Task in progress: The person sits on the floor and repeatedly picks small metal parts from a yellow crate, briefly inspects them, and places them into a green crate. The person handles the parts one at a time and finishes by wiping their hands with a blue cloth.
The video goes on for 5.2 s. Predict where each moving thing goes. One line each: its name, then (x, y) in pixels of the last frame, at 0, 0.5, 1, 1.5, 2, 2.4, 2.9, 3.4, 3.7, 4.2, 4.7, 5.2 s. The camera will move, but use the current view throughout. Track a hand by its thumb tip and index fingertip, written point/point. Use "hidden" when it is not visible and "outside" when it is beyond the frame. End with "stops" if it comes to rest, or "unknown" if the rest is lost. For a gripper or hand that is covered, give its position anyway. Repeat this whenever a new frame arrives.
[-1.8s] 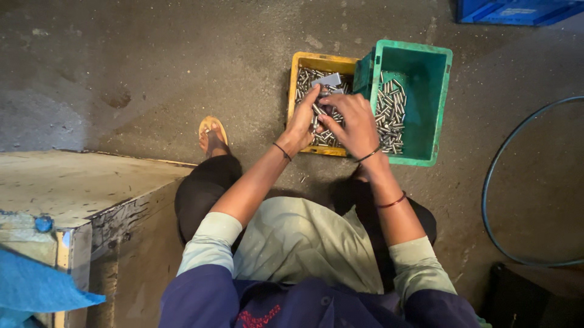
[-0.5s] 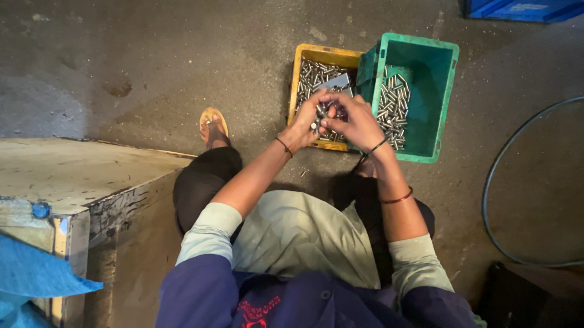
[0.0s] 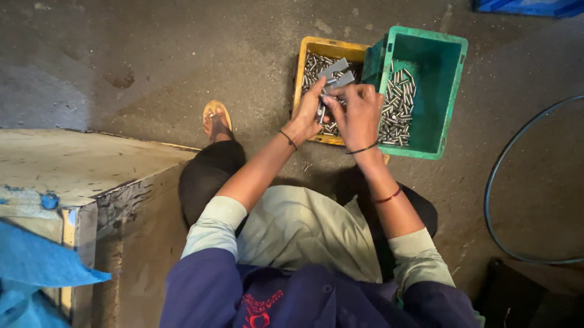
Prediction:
grey metal snap gauge: (336, 75) (333, 74) (332, 78) (340, 85) (340, 86) (340, 87) (338, 90) (326, 75) (326, 72) (322, 68) (325, 71) (336, 86)
handful of steel pins: (322, 109) (321, 109) (322, 107) (325, 106) (327, 106) (326, 104) (323, 105) (320, 99) (317, 98) (320, 97) (318, 99) (325, 103)
steel pin: hidden hidden (343, 85) (362, 83) (357, 82) (355, 84) (345, 92) hidden hidden hidden hidden hidden
left hand: (322, 78)/(334, 87) (323, 78)/(338, 84) (321, 83)/(332, 88) (329, 78)/(338, 90) (329, 77)/(342, 88) (329, 77)/(337, 88) (327, 74)/(335, 83) (318, 69)/(328, 78) (317, 68)/(327, 78) (314, 66)/(327, 72) (319, 72)/(327, 79) (326, 77)/(336, 88)
right hand: (326, 101)/(335, 94) (325, 105)/(328, 96) (344, 93)/(344, 81) (358, 89)/(361, 80) (353, 87)/(355, 80) (351, 90)/(352, 82) (352, 94)/(347, 86) (349, 91)/(349, 78) (317, 107)/(320, 97) (329, 100)/(334, 92) (319, 107)/(324, 95) (352, 86)/(350, 79)

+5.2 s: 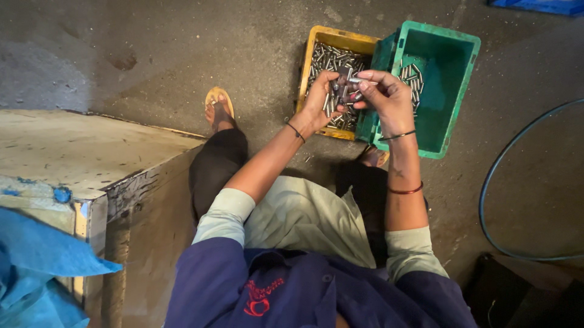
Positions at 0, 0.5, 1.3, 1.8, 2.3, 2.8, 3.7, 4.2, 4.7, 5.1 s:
grey metal snap gauge: (345, 82) (347, 81) (346, 79) (347, 81) (333, 65) (338, 71) (339, 80) (339, 80) (334, 75) (337, 79)
left hand: (335, 71)/(345, 83) (337, 71)/(347, 83) (336, 70)/(343, 79) (337, 71)/(347, 81) (325, 69)/(334, 74) (325, 71)/(340, 77) (330, 58)/(344, 78) (334, 61)/(349, 79) (326, 58)/(336, 76) (330, 60)/(338, 78)
right hand: (363, 84)/(361, 76) (358, 85)/(355, 77) (359, 84)/(367, 74) (356, 83)/(365, 73) (334, 93)/(340, 78) (334, 93)/(337, 82) (353, 89)/(358, 79) (344, 88)/(354, 77) (342, 96)/(350, 69) (344, 92)/(346, 83)

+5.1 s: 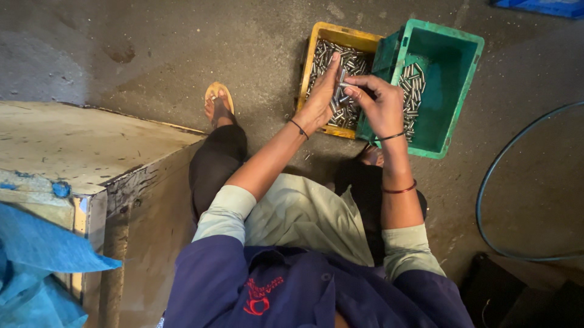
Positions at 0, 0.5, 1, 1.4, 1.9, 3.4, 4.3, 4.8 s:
grey metal snap gauge: (340, 77) (336, 74) (328, 76) (329, 79) (333, 81) (326, 72) (328, 76) (331, 81)
handful of steel pins: (335, 100) (334, 96) (330, 95) (329, 97) (336, 97) (329, 88) (328, 93) (329, 96)
left hand: (334, 56)/(341, 75) (328, 52)/(337, 74) (320, 52)/(330, 77) (324, 56)/(332, 82) (325, 53)/(338, 77) (314, 46)/(326, 69) (322, 49)/(330, 78) (322, 49)/(333, 74)
right hand: (348, 90)/(349, 80) (353, 88)/(350, 81) (329, 103)/(333, 84) (330, 107)/(338, 83) (354, 85)/(350, 76) (353, 84)/(358, 72) (333, 94)/(346, 81) (342, 90)/(342, 79)

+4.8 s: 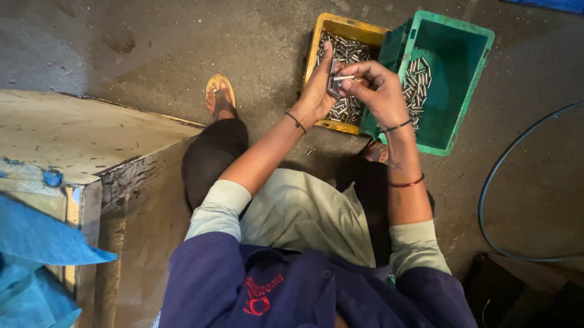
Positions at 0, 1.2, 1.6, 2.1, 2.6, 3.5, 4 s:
steel pin: hidden hidden hidden hidden (344, 66) (353, 83) (350, 84)
left hand: (325, 41)/(336, 68) (329, 46)/(343, 70) (316, 41)/(341, 57) (320, 46)/(334, 75) (320, 46)/(327, 72) (338, 53)/(348, 62) (326, 49)/(340, 60)
right hand: (345, 84)/(346, 72) (340, 80)/(349, 69) (362, 80)/(369, 68) (350, 69)/(368, 62) (349, 72)/(359, 61) (345, 90)/(345, 80) (352, 87)/(348, 76)

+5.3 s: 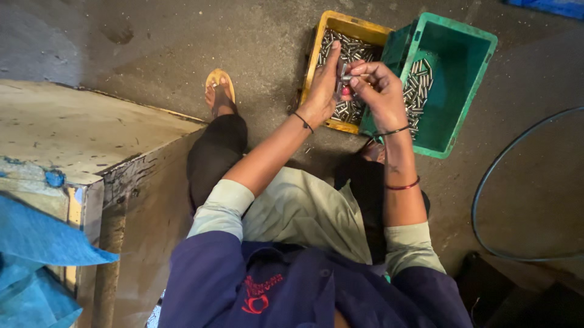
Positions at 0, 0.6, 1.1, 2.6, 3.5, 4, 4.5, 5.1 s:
grey metal snap gauge: (341, 77) (330, 60) (326, 73) (327, 74) (331, 73) (350, 63) (354, 44) (361, 67)
handful of steel pins: hidden hidden hidden hidden (429, 97) (427, 78) (363, 72) (353, 87)
left hand: (334, 41)/(360, 64) (317, 42)/(339, 52) (316, 53)/(333, 65) (318, 57)/(330, 70) (321, 55)/(332, 71) (332, 57)/(348, 67) (338, 50)/(353, 54) (348, 46)/(357, 70)
right hand: (354, 79)/(355, 74) (367, 91)/(362, 81) (378, 117)/(410, 92) (372, 120)/(383, 108) (447, 86)/(437, 90) (453, 62)/(437, 68) (402, 63)/(386, 68) (382, 78)/(377, 65)

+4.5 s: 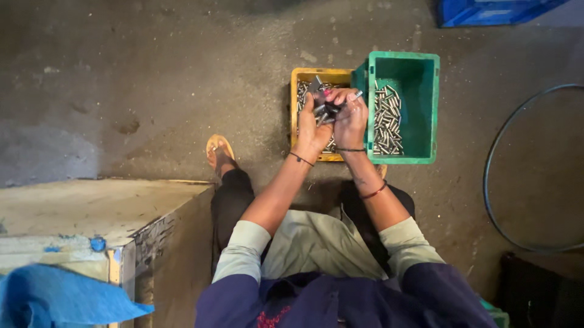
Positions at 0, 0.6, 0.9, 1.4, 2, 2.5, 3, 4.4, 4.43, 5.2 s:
grey metal snap gauge: (317, 87) (326, 103) (329, 108) (333, 107) (338, 106) (331, 105) (332, 105) (314, 100) stops
handful of steel pins: (328, 108) (325, 121) (326, 123) (328, 126) (330, 126) (326, 124) (326, 123) (314, 117) (314, 117) (317, 122)
left hand: (306, 95)/(318, 95) (310, 91)/(324, 107) (316, 90)/(332, 108) (317, 87)/(328, 107) (323, 89)/(335, 108) (313, 87)/(329, 104) (315, 87)/(333, 102) (298, 88)/(316, 103) (298, 89)/(315, 104) (303, 87)/(318, 104)
right hand: (353, 93)/(342, 100) (344, 108)/(337, 99) (341, 112)/(337, 107) (350, 110)/(343, 110) (344, 100)/(345, 100) (350, 104)/(349, 102) (343, 104)/(339, 103) (315, 129)/(318, 119) (315, 129)/(318, 119) (333, 107)/(328, 104)

